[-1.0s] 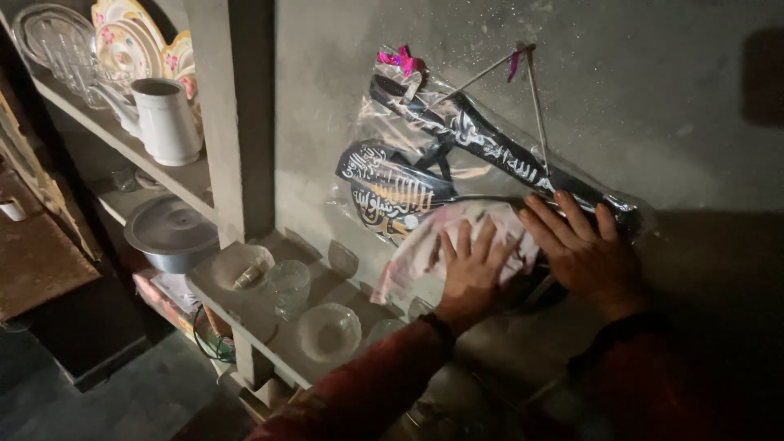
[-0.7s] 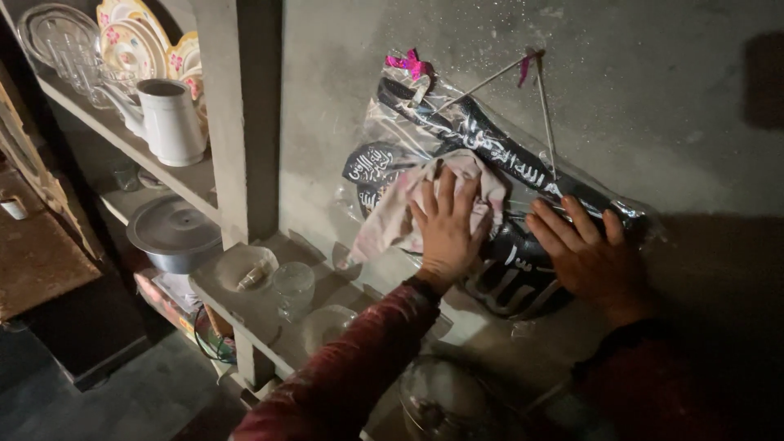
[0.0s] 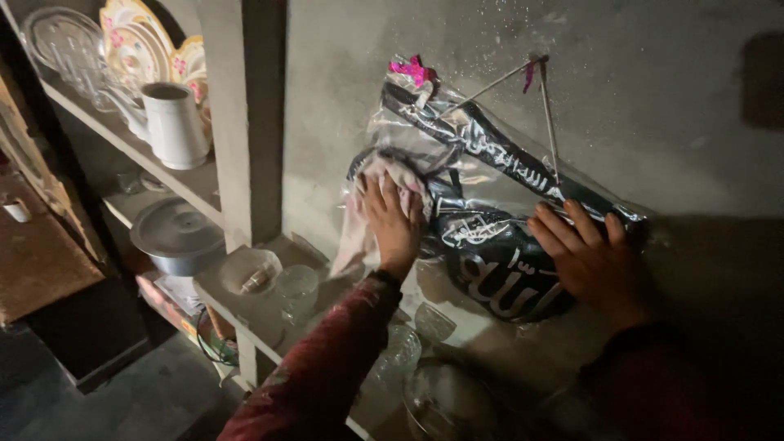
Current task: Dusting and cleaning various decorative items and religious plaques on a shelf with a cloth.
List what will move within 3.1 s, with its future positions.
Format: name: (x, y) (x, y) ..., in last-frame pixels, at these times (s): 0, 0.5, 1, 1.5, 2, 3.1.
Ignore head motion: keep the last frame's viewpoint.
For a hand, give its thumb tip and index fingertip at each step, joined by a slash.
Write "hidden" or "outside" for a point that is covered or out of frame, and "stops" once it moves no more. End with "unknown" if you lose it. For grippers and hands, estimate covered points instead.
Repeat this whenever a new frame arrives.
pale pink dusting cloth: (377, 208) (462, 332) (225, 438) outside outside outside
plastic-wrapped black calligraphy plaque: (480, 198) (486, 202) (472, 223) (471, 231) stops
left hand: (417, 196)/(387, 171) (456, 341)/(456, 305) outside/(194, 425) outside outside outside
right hand: (553, 243)/(533, 218) (553, 234)/(533, 205) (523, 312)/(517, 275) outside outside outside

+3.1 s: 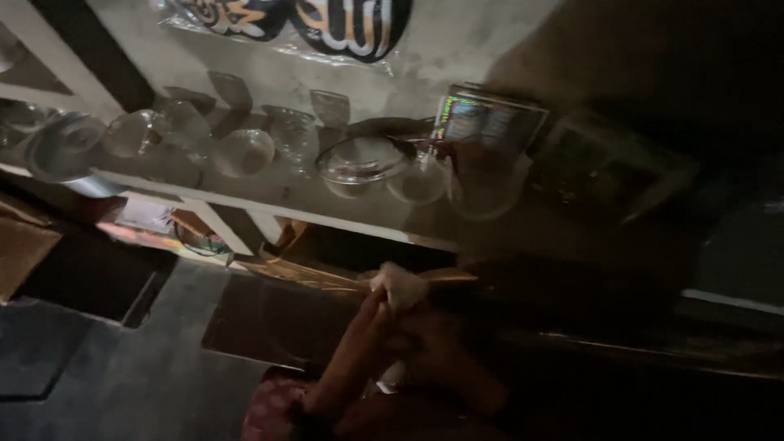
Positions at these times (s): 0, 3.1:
pale pink dusting cloth: (397, 300) (486, 268)
right hand: (536, 318)/(531, 312) (487, 263)/(477, 238)

